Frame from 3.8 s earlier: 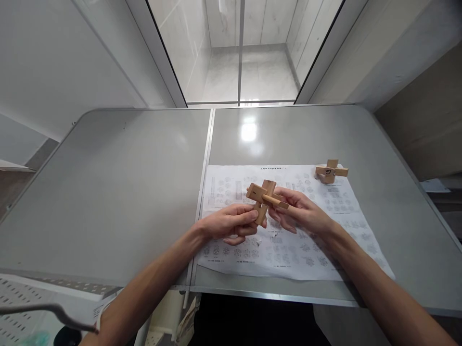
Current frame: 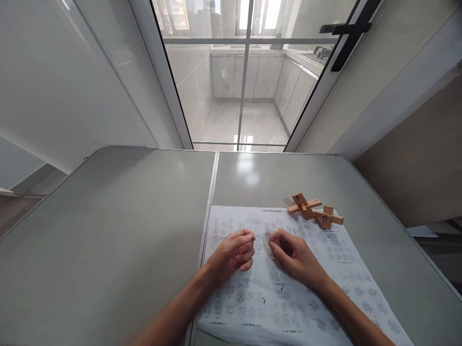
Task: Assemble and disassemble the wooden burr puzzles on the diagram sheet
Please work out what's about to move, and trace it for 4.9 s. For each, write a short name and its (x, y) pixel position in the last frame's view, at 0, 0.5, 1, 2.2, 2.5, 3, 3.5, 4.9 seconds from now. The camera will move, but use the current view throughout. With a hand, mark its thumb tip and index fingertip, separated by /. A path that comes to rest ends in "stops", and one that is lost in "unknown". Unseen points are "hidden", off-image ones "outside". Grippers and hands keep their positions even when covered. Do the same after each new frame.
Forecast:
light wooden block burr puzzle: (328, 218) (328, 218) (328, 218) (328, 218) (328, 215) (328, 215) (336, 215) (259, 241)
left hand: (256, 237)/(250, 243) (253, 237)/(250, 242) (253, 237)/(249, 243) (245, 229)/(243, 235) (243, 228)/(241, 234) (241, 228)/(238, 234) (242, 228)/(240, 233) (268, 262)/(259, 231)
right hand: (270, 242)/(273, 251) (270, 244)/(273, 253) (270, 244)/(273, 253) (318, 216)/(317, 233) (329, 212)/(325, 233) (330, 209)/(323, 216) (323, 213)/(316, 233) (264, 251)/(269, 261)

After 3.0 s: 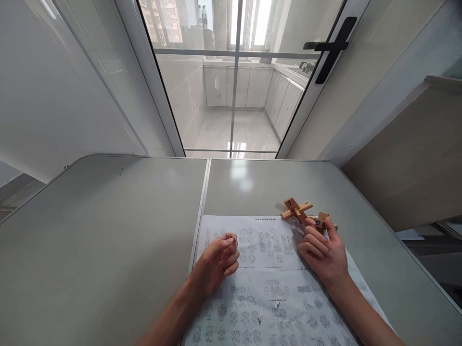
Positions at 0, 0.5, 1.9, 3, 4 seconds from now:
light wooden block burr puzzle: (323, 223) (330, 223) (253, 254) (256, 258) (256, 253)
left hand: (234, 241)/(231, 248) (235, 241)/(233, 247) (263, 279)/(253, 243) (264, 281)/(253, 244) (265, 277)/(256, 243)
right hand: (325, 218)/(318, 225) (317, 222)/(311, 244) (259, 266)/(264, 277) (260, 263)/(260, 270) (262, 262)/(261, 267)

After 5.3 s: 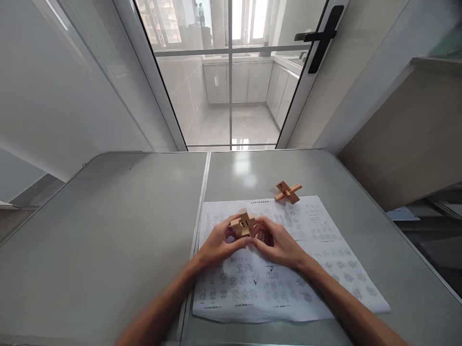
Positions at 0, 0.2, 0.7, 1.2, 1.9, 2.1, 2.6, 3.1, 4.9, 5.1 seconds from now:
light wooden block burr puzzle: (245, 225) (248, 225) (262, 213) (264, 212) (259, 216) (254, 222) (253, 225) (252, 225) (214, 218) (213, 218)
light notched wooden block: hidden hidden (248, 232) (227, 215) (208, 221) stops
left hand: (253, 241)/(251, 219) (255, 244)/(252, 220) (254, 247)/(247, 219) (231, 222)/(222, 206) (233, 224)/(223, 204) (243, 232)/(242, 221) (244, 232)/(243, 233) (246, 232)/(241, 235) (212, 230)/(205, 232) (211, 231)/(206, 231)
right hand: (252, 241)/(251, 231) (254, 233)/(250, 224) (270, 213)/(262, 214) (270, 212)/(265, 214) (264, 216)/(258, 218) (259, 221)/(255, 222) (250, 234)/(253, 238) (250, 230)/(262, 238) (221, 226)/(223, 219) (221, 226)/(221, 217)

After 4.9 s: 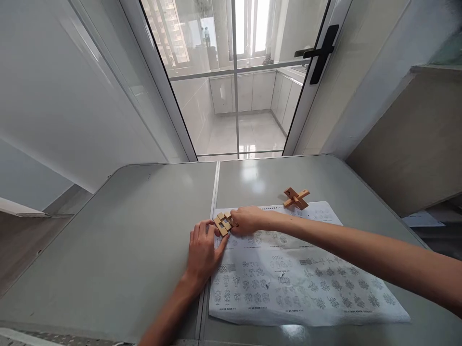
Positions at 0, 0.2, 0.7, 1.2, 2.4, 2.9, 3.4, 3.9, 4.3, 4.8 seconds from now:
flat-slat wooden cross puzzle: (296, 199) (296, 199) (296, 199) (296, 199) (281, 243) (265, 280) (259, 275) stops
left hand: (225, 234)/(219, 237) (224, 235)/(219, 236) (223, 245)/(218, 236) (226, 251)/(224, 254) (226, 252)/(225, 254) (268, 332)/(244, 242) (271, 320)/(260, 253) (273, 314)/(262, 252) stops
right hand: (233, 231)/(234, 224) (232, 231)/(232, 222) (261, 245)/(252, 235) (310, 221)/(311, 223) (290, 249)/(304, 273) (275, 274)/(293, 298) (271, 269)/(278, 296) (270, 267)/(266, 272) (269, 265)/(266, 273) (270, 270)/(266, 276)

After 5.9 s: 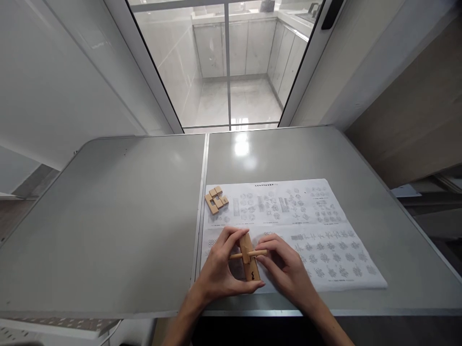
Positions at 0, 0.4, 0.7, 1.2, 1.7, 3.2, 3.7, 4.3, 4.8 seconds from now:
flat wooden slat with narrow notch: hidden hidden hidden hidden hidden (289, 227) (279, 232) stops
left hand: (263, 285)/(253, 231) (263, 285)/(254, 235) (262, 293)/(255, 241) (263, 297)/(257, 241) (261, 296)/(252, 237) (261, 295)/(250, 237) (262, 295)/(252, 238) (262, 296)/(253, 239) (264, 299)/(254, 241)
right hand: (259, 255)/(255, 256) (261, 255)/(256, 258) (265, 256)/(259, 259) (263, 258)/(261, 256) (255, 266)/(250, 244) (295, 243)/(300, 233) (291, 242)/(295, 235) (291, 244)/(291, 235) (268, 258)/(262, 252)

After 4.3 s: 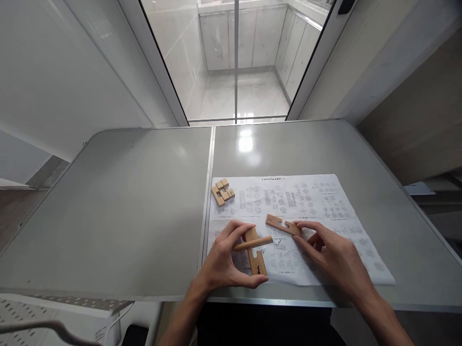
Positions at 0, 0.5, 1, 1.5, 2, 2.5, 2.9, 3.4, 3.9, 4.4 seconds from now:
flat-slat wooden cross puzzle: (254, 247) (255, 248) (257, 245) (258, 239) (262, 233) (278, 267) (279, 270) (309, 233) (296, 214) (292, 216)
flat wooden slat with C-shaped notch: (256, 259) (258, 258) (258, 260) (256, 261) (250, 251) (259, 261) (264, 256) (265, 253) (286, 250) (292, 243)
left hand: (268, 284)/(259, 230) (269, 287)/(260, 232) (268, 291)/(261, 236) (270, 293)/(262, 237) (241, 230)/(240, 240) (272, 261)/(270, 273) (277, 263)/(268, 281) (268, 251)/(261, 262) (290, 249)/(280, 255) (291, 242)/(285, 235)
right hand: (297, 236)/(297, 227) (274, 248)/(268, 242) (270, 245)/(269, 245) (269, 238)/(268, 237) (280, 242)/(279, 244) (279, 257)/(262, 252) (279, 258)/(262, 257) (312, 229)/(298, 230) (304, 209)/(301, 213) (299, 210)/(299, 216)

